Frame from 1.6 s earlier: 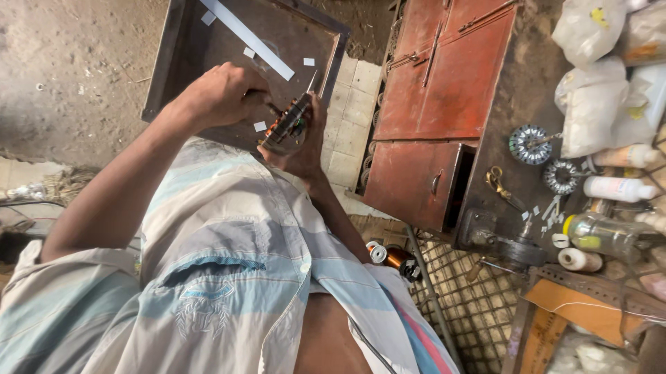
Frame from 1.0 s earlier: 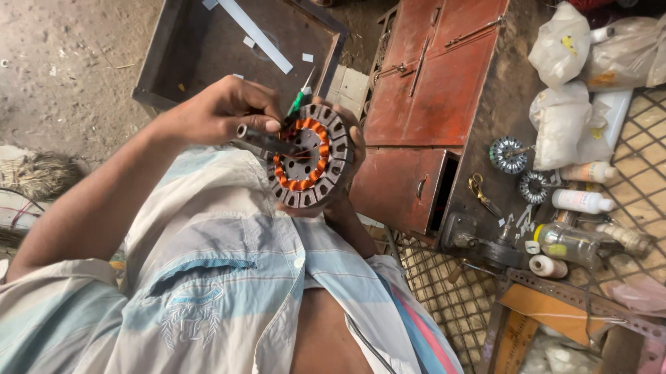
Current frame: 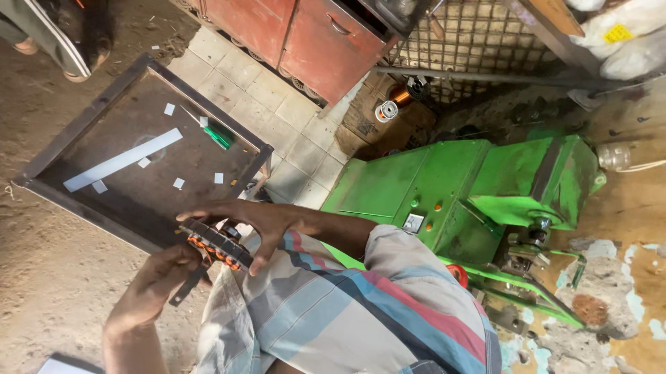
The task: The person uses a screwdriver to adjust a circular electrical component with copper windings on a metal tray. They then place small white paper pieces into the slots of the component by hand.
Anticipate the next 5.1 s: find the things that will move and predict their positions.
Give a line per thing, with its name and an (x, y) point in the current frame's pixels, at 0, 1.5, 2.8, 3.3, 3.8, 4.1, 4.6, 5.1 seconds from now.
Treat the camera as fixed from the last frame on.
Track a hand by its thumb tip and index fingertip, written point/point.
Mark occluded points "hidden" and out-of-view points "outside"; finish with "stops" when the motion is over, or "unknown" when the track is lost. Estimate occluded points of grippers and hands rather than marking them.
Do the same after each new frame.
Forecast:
stator with copper windings: (215, 245) (171, 207) (153, 207) (199, 132) (246, 31) outside outside outside
left hand: (187, 265)/(200, 260) (161, 188)/(154, 187) (171, 177)/(146, 180) (215, 113)/(197, 117) (246, 26)/(234, 21) outside outside outside
right hand: (254, 274)/(186, 214) (209, 172)/(204, 208) (299, 126)/(295, 127) (385, 40)/(376, 36) (423, 13)/(416, 2) outside outside outside

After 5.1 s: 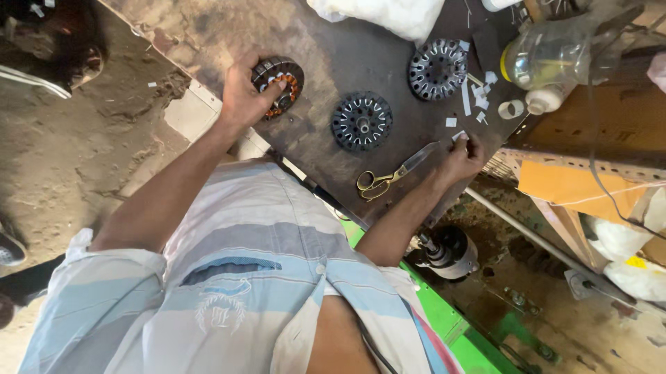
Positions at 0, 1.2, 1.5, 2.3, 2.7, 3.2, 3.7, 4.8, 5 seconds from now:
stator with copper windings: (277, 85) (289, 88) (290, 87) (294, 86) (286, 85) (276, 88) (264, 95) (261, 87) (262, 85)
small white paper piece: (459, 136) (298, 79) (298, 78) (297, 70) (289, 71) (276, 74) (254, 68) hidden hidden
left hand: (283, 85)/(277, 60) (289, 92)/(298, 77) (292, 94)/(292, 63) (291, 96)/(293, 65) (289, 98)/(291, 68) (272, 103)/(276, 68) (264, 114)/(267, 75) (267, 91)/(263, 78) (270, 73)/(263, 65)
right hand: (460, 132)/(466, 129) (306, 88)/(307, 89) (309, 85)/(310, 87) (307, 77)/(308, 82) (299, 88)/(300, 81) (294, 91)/(308, 77) (272, 90)/(287, 73) (271, 87)/(280, 70) (279, 77)/(280, 62)

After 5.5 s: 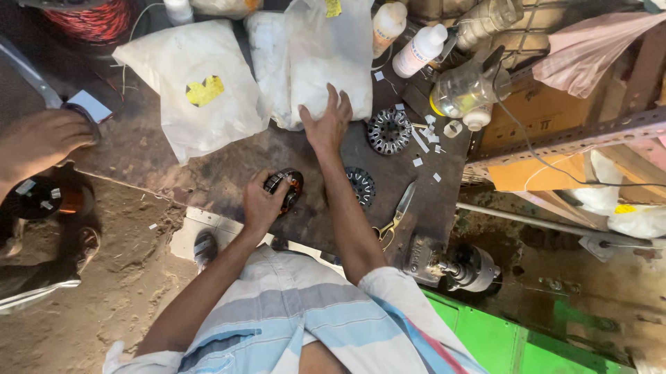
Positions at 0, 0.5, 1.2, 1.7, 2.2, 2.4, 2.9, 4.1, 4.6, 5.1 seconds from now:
unwound stator with white slot liners: (357, 188) (357, 188) (357, 188) (357, 188) (357, 188) (357, 188) (351, 194) (404, 156) stops
white plastic bag of paper pieces: (330, 60) (318, 74) (324, 73) (326, 82) (329, 89) (332, 99) (331, 99) (336, 64) (398, 77) (374, 75)
right hand: (301, 111)/(326, 86) (316, 136)/(315, 124) (342, 107)/(346, 94) (287, 96)/(295, 68) (308, 66)/(320, 37) (301, 82)/(305, 63) (350, 198)/(357, 185) (296, 72)/(306, 52) (402, 77)/(403, 70) (369, 91)/(371, 90)

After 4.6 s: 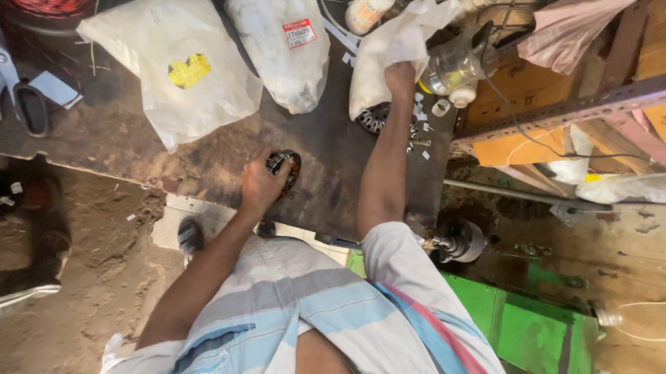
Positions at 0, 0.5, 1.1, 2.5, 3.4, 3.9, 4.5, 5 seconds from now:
stator with copper windings: (282, 171) (284, 163) (272, 161) (273, 161) (273, 159) (273, 163) (278, 158) (277, 159)
white plastic bag of paper pieces: (390, 54) (366, 52) outside (321, 37) stops
handful of white paper pieces: hidden hidden hidden (311, 151) (328, 146) stops
left hand: (288, 161)/(279, 154) (291, 158)/(281, 151) (283, 150)/(274, 137) (284, 151)/(271, 141) (282, 149)/(271, 139) (282, 158)/(274, 138) (281, 160)/(283, 140) (281, 162)/(271, 140)
right hand: (394, 54)/(394, 46) (359, 69)/(360, 68) outside (322, 141)/(324, 122) (339, 139)/(342, 136) (332, 141)/(333, 132) (289, 146)/(289, 143) (296, 149)/(296, 151)

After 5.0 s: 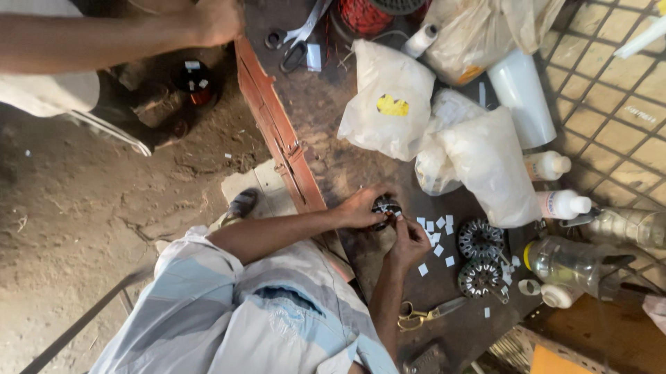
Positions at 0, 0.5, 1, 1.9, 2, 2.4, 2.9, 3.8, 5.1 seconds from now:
small white paper piece: hidden hidden hidden hidden hidden hidden hidden (409, 238) (386, 218)
left hand: (385, 215)/(393, 196) (385, 214)/(386, 199) (384, 214)/(385, 198) (374, 223)/(380, 207) (373, 223)/(380, 208) (377, 222)/(383, 208) (379, 225)/(384, 210) (382, 216)/(380, 205) (378, 222)/(384, 205)
right hand: (402, 217)/(400, 218) (398, 211)/(399, 210) (397, 211)/(398, 211) (387, 216)/(388, 219) (386, 218)/(387, 221) (386, 219)/(391, 217) (388, 222)/(393, 218) (400, 240)/(411, 237) (384, 226)/(390, 222)

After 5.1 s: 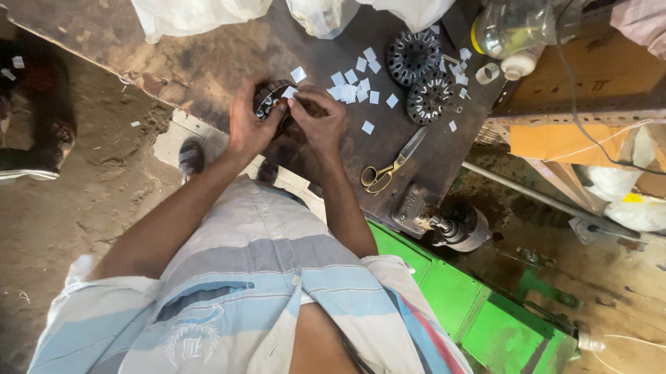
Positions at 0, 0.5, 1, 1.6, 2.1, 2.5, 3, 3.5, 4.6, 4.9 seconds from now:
stator with copper windings: (275, 103) (277, 103) (279, 98) (283, 100) (277, 105) (292, 135) (287, 125) (280, 110) (278, 108) (279, 105)
small white paper piece: (289, 92) (289, 96) (284, 94) (287, 101) (279, 101) hidden hidden hidden hidden hidden
small white paper piece: (298, 74) (298, 74) (298, 74) (298, 74) (298, 74) (298, 74) (298, 74) (314, 79) (285, 101) (280, 95)
left hand: (281, 104)/(272, 79) (279, 111)/(278, 78) (281, 107)/(277, 84) (282, 108)/(274, 87) (282, 113)/(271, 89) (293, 142)/(291, 121) (291, 133)/(285, 115) (282, 115)/(268, 88) (280, 122)/(271, 86) (277, 123)/(272, 91)
right hand: (293, 103)/(297, 94) (294, 99)/(295, 98) (289, 94)/(292, 97) (289, 100)/(291, 93) (284, 98)/(301, 66) (300, 138)/(305, 119) (313, 108)/(315, 92) (307, 79)/(314, 66) (291, 101)/(293, 103) (286, 103)/(288, 101)

